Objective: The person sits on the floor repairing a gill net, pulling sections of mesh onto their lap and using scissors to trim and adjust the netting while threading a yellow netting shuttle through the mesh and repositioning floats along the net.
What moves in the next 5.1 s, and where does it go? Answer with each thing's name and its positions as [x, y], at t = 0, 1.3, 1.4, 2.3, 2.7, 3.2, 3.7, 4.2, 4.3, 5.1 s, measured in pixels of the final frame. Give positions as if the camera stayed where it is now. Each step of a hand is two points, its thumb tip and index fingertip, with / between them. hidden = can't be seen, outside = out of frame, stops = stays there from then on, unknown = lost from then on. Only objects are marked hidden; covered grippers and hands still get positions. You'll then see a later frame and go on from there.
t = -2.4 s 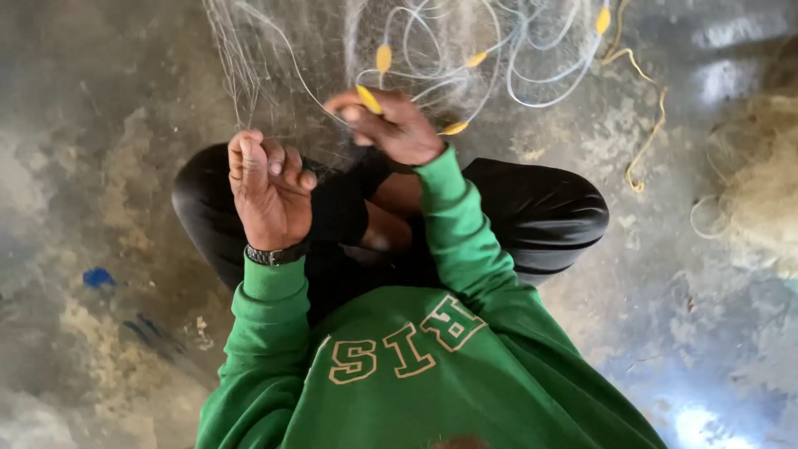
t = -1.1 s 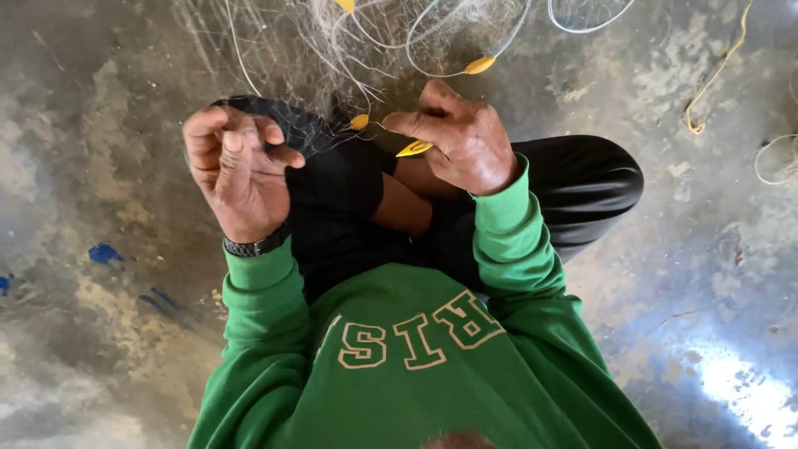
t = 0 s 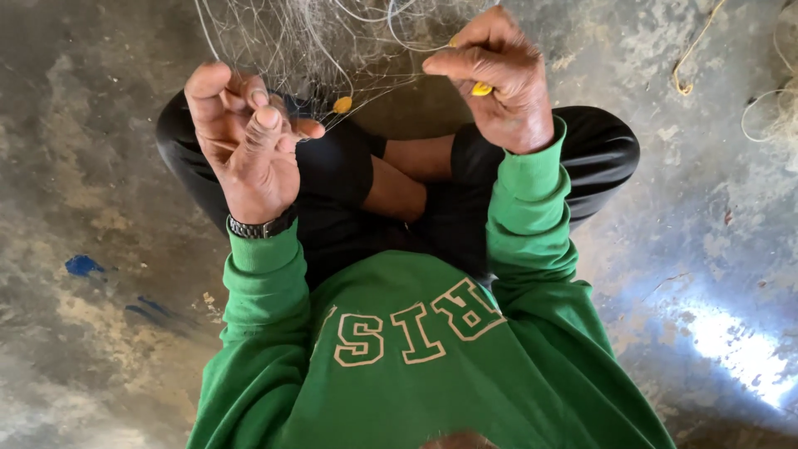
clear gill net with yellow floats: [330, 44] [350, 28] [349, 25] [338, 23] [335, 18] [325, 14] outside outside outside outside
yellow netting shuttle: [481, 90] [513, 76] [515, 75] [485, 105] [473, 103] [495, 111] [478, 53] [495, 27] [506, 32] [565, 18]
small red-handled scissors: hidden hidden hidden hidden hidden hidden hidden [448, 98] [451, 96] [472, 91]
left hand: [269, 110]/[225, 72] [314, 85]/[324, 80] [301, 87]/[311, 81] [255, 105]/[273, 106] [237, 122]/[257, 122] [237, 128]/[252, 133] [256, 110]/[272, 107] [209, 65]/[221, 61] [209, 54]/[225, 55] [275, 54]/[285, 59]
right hand: [426, 68]/[426, 58] [462, 51]/[459, 56] [465, 49]/[459, 57] [445, 80]/[434, 89] [446, 80]/[414, 86] [452, 89]/[433, 89] [444, 48]/[423, 6] [453, 8]/[448, 18] [465, 12]/[456, 17] outside/[511, 2]

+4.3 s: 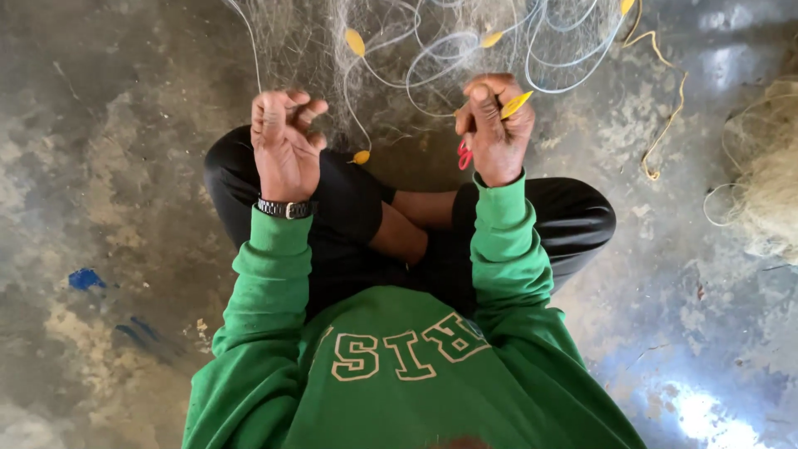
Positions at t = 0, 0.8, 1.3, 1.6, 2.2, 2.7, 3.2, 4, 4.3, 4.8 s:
clear gill net with yellow floats: [387, 62] [408, 59] [383, 72] [387, 74] [433, 86] [453, 78] [440, 71] [424, 65] [437, 56] [427, 67]
yellow netting shuttle: [511, 109] [556, 103] [539, 107] [547, 108] [548, 141] [511, 168] [500, 151] [475, 148] [473, 155] [549, 129]
small red-handled scissors: [465, 152] [482, 149] [470, 154] [479, 152] [473, 190] [449, 218] [439, 213] [424, 212] [424, 217] [480, 181]
left hand: [272, 100]/[284, 102] [324, 106]/[330, 111] [257, 102]/[273, 100] [264, 96]/[282, 98] [278, 100]/[264, 83] [407, 72]/[435, 21] [377, 67]/[381, 56] [359, 59]/[353, 20] [407, 69]/[426, 48] [313, 96]/[313, 87]
right hand: [482, 91]/[473, 95] [533, 81]/[516, 89] [517, 85]/[499, 90] [526, 83]/[508, 91] [519, 119]/[501, 124] [481, 156]/[464, 157] [464, 142]/[451, 146] [439, 140]/[430, 146] [435, 147]/[426, 151] [520, 110]/[507, 117]

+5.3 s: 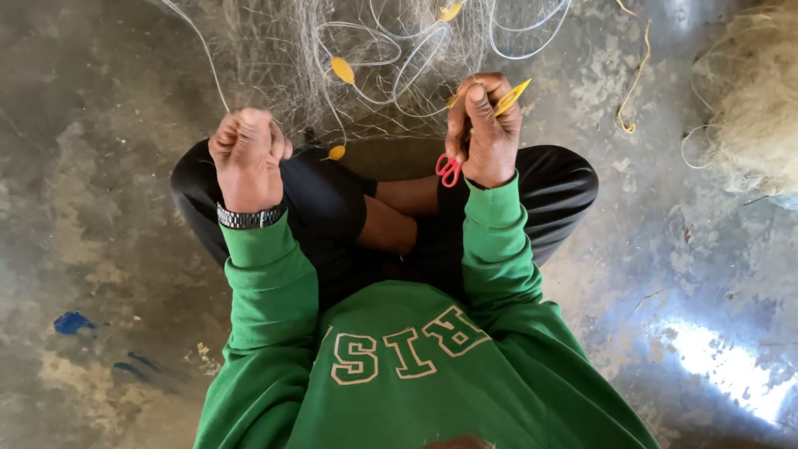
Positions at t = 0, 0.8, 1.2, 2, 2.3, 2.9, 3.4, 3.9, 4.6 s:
clear gill net with yellow floats: [355, 65] [339, 78] [335, 83] stops
left hand: [253, 113]/[267, 127] [196, 128]/[223, 133] [192, 130]/[221, 130] [185, 122]/[205, 123] [186, 123]/[213, 122] [188, 130]/[215, 133] [188, 124]/[218, 125] [195, 120]/[219, 121] [200, 122]/[228, 124]

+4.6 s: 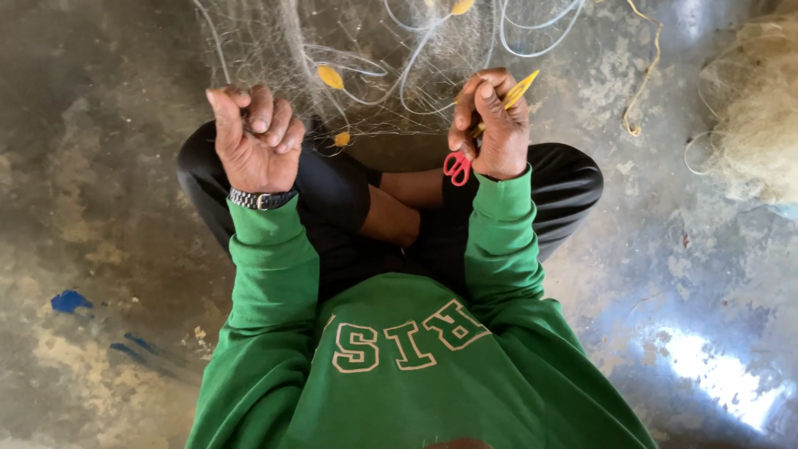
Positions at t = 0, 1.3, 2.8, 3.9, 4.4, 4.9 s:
clear gill net with yellow floats: [347, 65] [345, 77] [348, 80] [350, 117] [381, 84] [357, 94]
small red-handled scissors: [460, 165] [465, 163] [472, 155] [477, 154] [503, 144] [520, 94]
left hand: [215, 100]/[244, 103] [216, 104]/[245, 106] [222, 91]/[254, 86] [129, 123]/[157, 90] [310, 107]/[292, 84] [301, 90]/[278, 89]
right hand: [485, 87]/[474, 89] [494, 81]/[481, 86] [493, 71]/[484, 73] [489, 99]/[470, 110] [511, 110]/[506, 112] [504, 69]/[513, 75]

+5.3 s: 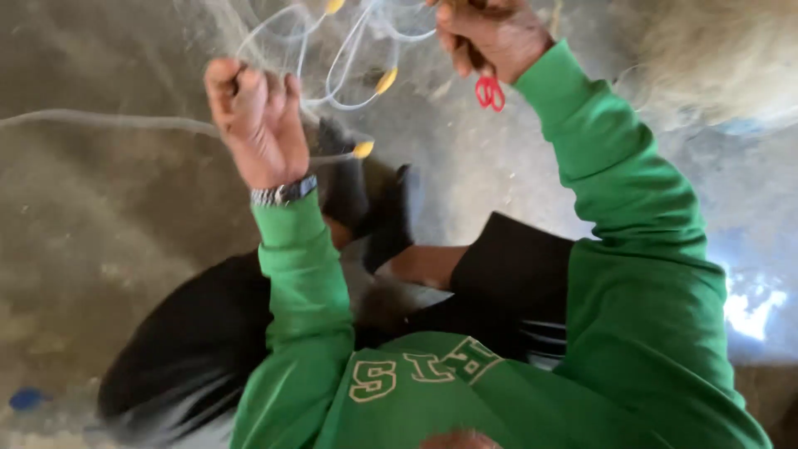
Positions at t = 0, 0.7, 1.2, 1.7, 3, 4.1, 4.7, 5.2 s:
clear gill net with yellow floats: [305, 56] [349, 67] [362, 68] [405, 56] [338, 60] [333, 47] [334, 52] [322, 71]
yellow netting shuttle: hidden [483, 94] [525, 78] [590, 52] [511, 68] [455, 142] stops
small red-handled scissors: [489, 89] [452, 170] [486, 154] [523, 126] [480, 146] hidden [493, 134] [497, 144]
left hand: [253, 88]/[229, 84] [261, 169]/[220, 147] [293, 141]/[275, 120] [336, 125]/[322, 96] [265, 194]/[232, 142] [240, 198]/[217, 153] [246, 189]/[229, 147] [239, 200]/[213, 159]
right hand: [428, 29]/[423, 19] [462, 107]/[447, 74] [513, 69]/[490, 70] [577, 45]/[547, 48] [508, 64]/[477, 78] [465, 135]/[476, 126] [485, 144]/[498, 131] [498, 132]/[496, 124]

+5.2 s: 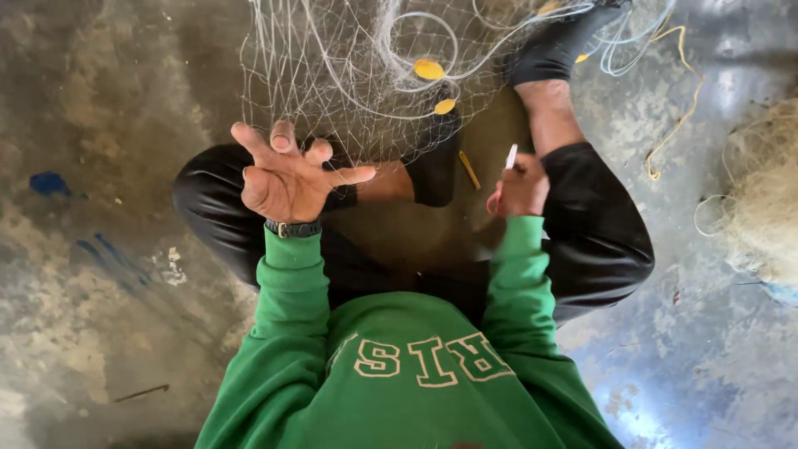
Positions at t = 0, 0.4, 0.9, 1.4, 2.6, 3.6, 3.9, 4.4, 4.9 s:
clear gill net with yellow floats: [372, 72] [350, 73] [353, 75] [351, 80] [367, 63] [339, 70] [336, 74] [340, 68] [322, 66]
small red-handled scissors: [504, 181] [405, 156] [403, 156] [406, 161] [390, 157] [394, 143] [381, 161] [405, 128] [360, 73]
left hand: [250, 175]/[237, 129] [221, 186]/[207, 137] [203, 166]/[185, 124] [206, 169]/[183, 127] [219, 153]/[232, 145] [202, 152]/[230, 149] [184, 147]/[221, 142] [209, 173]/[246, 167] [217, 176]/[247, 164]
right hand: [507, 169]/[508, 161] [406, 150]/[397, 135] [413, 154]/[401, 150] [410, 167]/[407, 155] [393, 160]/[381, 149] [394, 125]/[399, 131] [376, 151]/[372, 143] [406, 123]/[408, 126] [375, 71]/[381, 79]

